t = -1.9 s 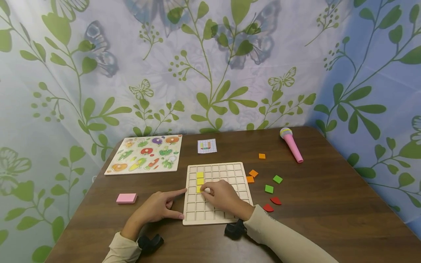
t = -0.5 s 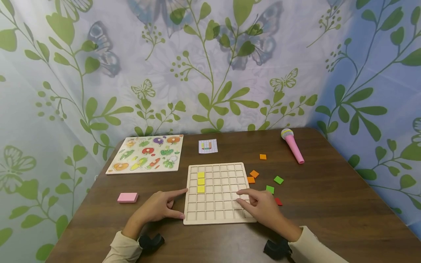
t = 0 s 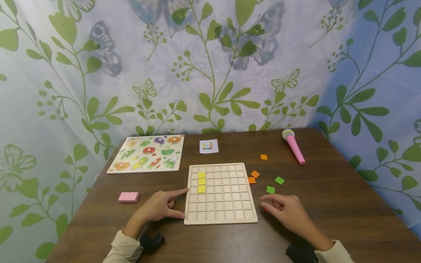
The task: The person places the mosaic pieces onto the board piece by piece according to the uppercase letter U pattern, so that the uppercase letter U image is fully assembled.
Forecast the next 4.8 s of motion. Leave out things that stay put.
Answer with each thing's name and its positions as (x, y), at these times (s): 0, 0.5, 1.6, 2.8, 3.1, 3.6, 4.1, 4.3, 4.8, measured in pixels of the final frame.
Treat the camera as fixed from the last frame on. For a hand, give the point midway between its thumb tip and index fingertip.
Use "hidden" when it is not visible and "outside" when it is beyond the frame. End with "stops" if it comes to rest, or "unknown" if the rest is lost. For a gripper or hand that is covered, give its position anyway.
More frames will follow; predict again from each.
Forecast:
red quarter-circle mosaic piece: (270, 209) (270, 209) (268, 209) (266, 208) (263, 206) (260, 204) (249, 211) (242, 214) (234, 219)
right hand: (264, 204) (279, 207) (274, 210) (271, 211) (268, 210) (265, 207) (254, 216) (248, 219) (239, 224)

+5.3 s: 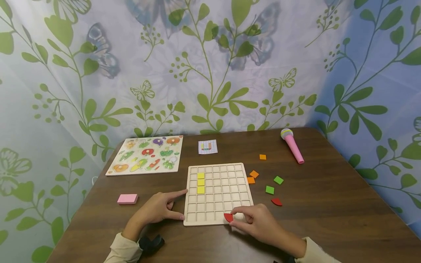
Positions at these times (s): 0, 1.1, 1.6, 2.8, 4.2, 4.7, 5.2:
red quarter-circle mosaic piece: (228, 218) (206, 203) (200, 197) stops
right hand: (233, 222) (210, 205) (204, 200) (204, 200) (211, 199) (225, 198) (242, 197)

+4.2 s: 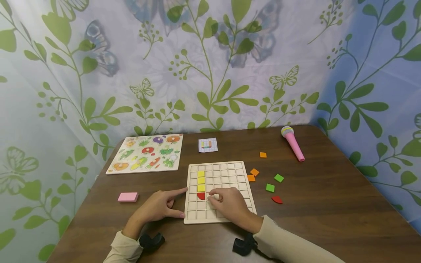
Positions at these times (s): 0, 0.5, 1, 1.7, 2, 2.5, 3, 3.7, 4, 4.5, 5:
right hand: (211, 197) (225, 196) (242, 196) (274, 189) (277, 189) (277, 189) (276, 189) (277, 190) (276, 189) (271, 190) (268, 192)

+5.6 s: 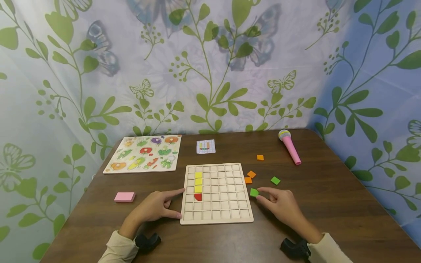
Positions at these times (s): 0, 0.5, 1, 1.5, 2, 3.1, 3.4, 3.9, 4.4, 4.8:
green square mosaic piece: (254, 193) (248, 195) (238, 198) (229, 200) (221, 199) (206, 196) stops
right hand: (260, 196) (254, 198) (243, 200) (233, 202) (225, 201) (211, 198) (211, 198) (211, 197) (212, 197) (223, 189)

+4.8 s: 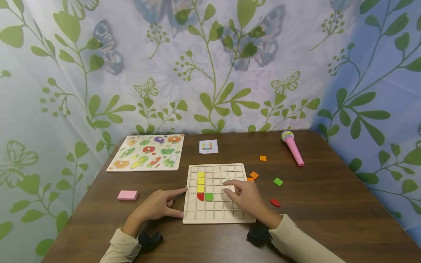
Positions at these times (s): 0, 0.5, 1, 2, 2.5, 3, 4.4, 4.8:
green square mosaic piece: (278, 182) (278, 182) (277, 181) (278, 181) (278, 181) (279, 181) (266, 182) (261, 183)
right hand: (226, 189) (267, 182) (283, 184) (284, 183) (285, 184) (285, 184) (271, 186) (265, 187)

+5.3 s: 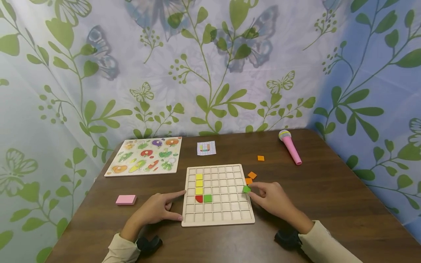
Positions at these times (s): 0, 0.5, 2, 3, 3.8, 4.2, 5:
green square mosaic piece: (247, 189) (239, 192) (220, 198) (215, 198) stops
right hand: (251, 192) (243, 194) (224, 200) (220, 199) (222, 198) (229, 198) (265, 193)

